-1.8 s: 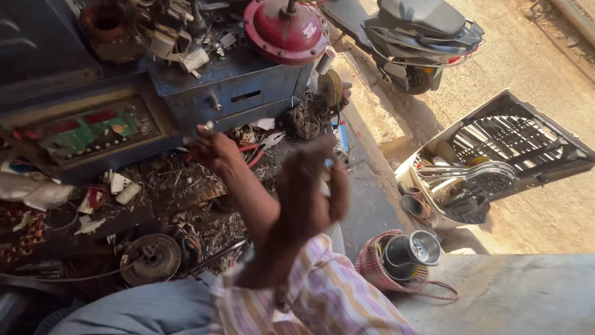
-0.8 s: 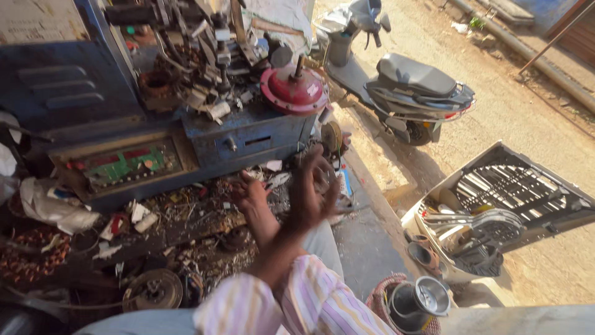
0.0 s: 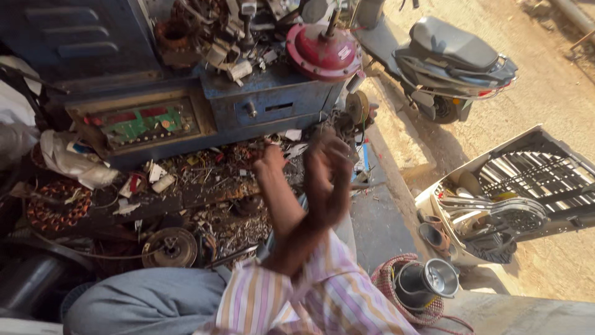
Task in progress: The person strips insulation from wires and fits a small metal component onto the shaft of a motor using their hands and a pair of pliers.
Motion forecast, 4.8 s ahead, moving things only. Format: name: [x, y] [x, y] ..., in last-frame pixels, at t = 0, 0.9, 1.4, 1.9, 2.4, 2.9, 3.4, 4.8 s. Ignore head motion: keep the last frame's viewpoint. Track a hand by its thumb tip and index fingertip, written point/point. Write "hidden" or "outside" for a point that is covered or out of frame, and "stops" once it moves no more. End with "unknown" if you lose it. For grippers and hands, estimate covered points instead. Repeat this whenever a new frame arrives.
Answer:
small steel mixer blade: [270, 140] [272, 159] [238, 192] [215, 200] [219, 202] [223, 205] [226, 207] [241, 179]
left hand: [347, 157]/[333, 133] [257, 184]/[249, 164] [229, 206]/[229, 196] [222, 217]/[220, 218] [220, 213]/[222, 211] [223, 206]/[223, 202] [224, 204]/[224, 202] [197, 194]/[201, 176]
right hand: [273, 139]/[272, 143] [268, 161]/[266, 166] [239, 201]/[239, 201] [229, 208]/[228, 204] [229, 211]/[231, 202] [238, 204]/[238, 199] [237, 208]/[237, 202] [242, 185]/[244, 185]

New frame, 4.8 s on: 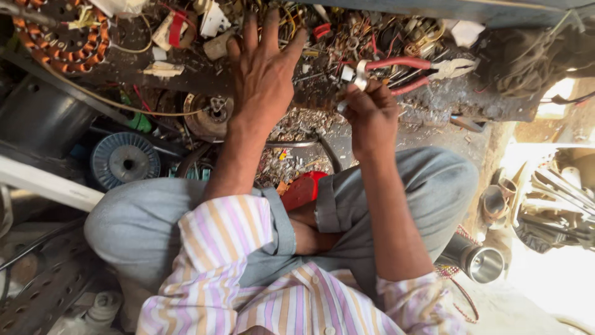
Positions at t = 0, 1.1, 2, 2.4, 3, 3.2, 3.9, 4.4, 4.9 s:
small steel mixer blade: [358, 80] [359, 82] [349, 70] [355, 69] [355, 68] [360, 70] [369, 70] [335, 33] [365, 65]
left hand: [279, 64]/[297, 36] [286, 38]/[288, 22] [304, 18]/[310, 14] [341, 78]/[346, 68] [358, 83]/[356, 79] [363, 76]/[360, 74] [372, 72]/[371, 67] [338, 41]/[334, 36] [358, 72]/[357, 69]
right hand: [354, 91]/[357, 93] [357, 97]/[360, 92] [349, 86]/[342, 79] [362, 84]/[352, 67] [356, 84]/[362, 67] [360, 81]/[366, 66] [372, 79]/[381, 70] [386, 74]/[394, 57] [366, 84]/[364, 68]

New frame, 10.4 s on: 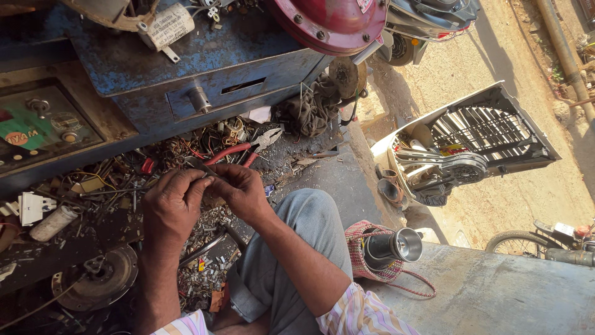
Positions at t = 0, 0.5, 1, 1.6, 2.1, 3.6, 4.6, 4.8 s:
small steel mixer blade: [206, 170] [207, 172] [206, 168] [204, 168] [204, 168] [209, 173] [218, 164] [219, 163]
left hand: [208, 177]/[201, 173] [204, 179]/[200, 173] [204, 178]/[202, 170] [203, 178]/[201, 169] [201, 175]/[198, 171] [206, 177]/[203, 171] [132, 189]/[123, 188] [136, 189]/[131, 188]
right hand: [210, 180]/[206, 172] [209, 181]/[206, 172] [207, 182]/[205, 172] [208, 181]/[203, 174] [208, 181]/[202, 173] [215, 182]/[211, 172] [223, 171]/[218, 165] [224, 170]/[220, 163]

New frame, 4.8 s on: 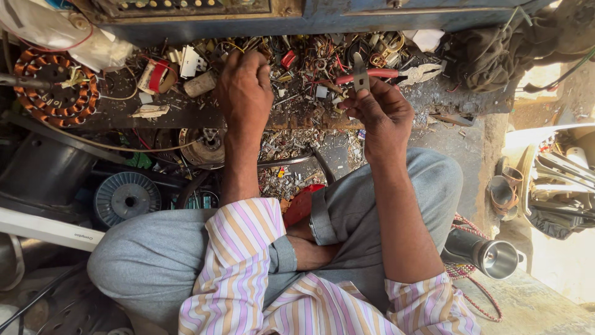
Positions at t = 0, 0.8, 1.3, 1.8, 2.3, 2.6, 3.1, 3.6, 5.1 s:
small steel mixer blade: [361, 79] [358, 82] [348, 85] [330, 95] [299, 116] [292, 121] [287, 123] [292, 134] [299, 135]
short steel shaft: hidden hidden [292, 67] [290, 120] [285, 141] [286, 138] hidden hidden [292, 146]
left hand: [265, 67]/[262, 64] [265, 80]/[263, 77] [280, 63]/[280, 59] [294, 127]/[293, 100] [286, 146]/[284, 121] [283, 140]/[280, 133] [282, 136]/[279, 133] [283, 137]/[283, 128] [292, 134]/[292, 126]
right hand: [363, 90]/[360, 80] [360, 93]/[358, 82] [351, 97]/[348, 85] [338, 109]/[331, 96] [307, 134]/[303, 120] [300, 139]/[296, 125] [293, 143]/[291, 123] [293, 145]/[290, 126] [316, 139]/[310, 134]

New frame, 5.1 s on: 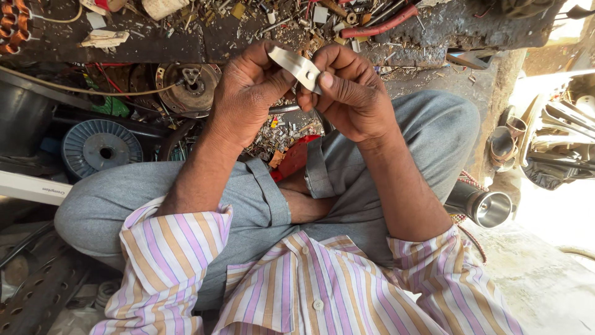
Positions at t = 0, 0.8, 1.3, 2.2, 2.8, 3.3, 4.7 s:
small steel mixer blade: [304, 72] [308, 71] [303, 66] [297, 61] [292, 65] [304, 82] [312, 71]
short steel shaft: [295, 87] [296, 81] [298, 77] hidden hidden hidden [309, 73]
left hand: [295, 71]/[296, 62] [294, 70]/[299, 62] [298, 86]/[302, 63] [292, 65]/[288, 49] [296, 71]/[288, 54] [305, 90]/[299, 53] [301, 92]/[291, 60]
right hand: [327, 77]/[318, 72] [324, 76]/[317, 74] [316, 82]/[313, 70] [301, 82]/[298, 63] [303, 84]/[297, 65] [312, 93]/[303, 85] [322, 75]/[312, 59]

